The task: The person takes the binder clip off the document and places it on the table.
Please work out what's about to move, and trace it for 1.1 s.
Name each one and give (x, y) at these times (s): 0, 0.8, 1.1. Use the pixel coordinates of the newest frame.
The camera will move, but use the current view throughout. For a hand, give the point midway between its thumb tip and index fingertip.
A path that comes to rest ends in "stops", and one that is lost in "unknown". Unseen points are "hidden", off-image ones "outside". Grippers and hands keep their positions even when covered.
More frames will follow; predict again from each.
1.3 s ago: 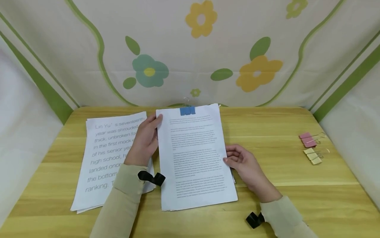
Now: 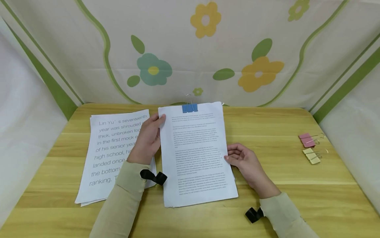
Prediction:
right hand: (226, 154) (224, 128) (198, 95)

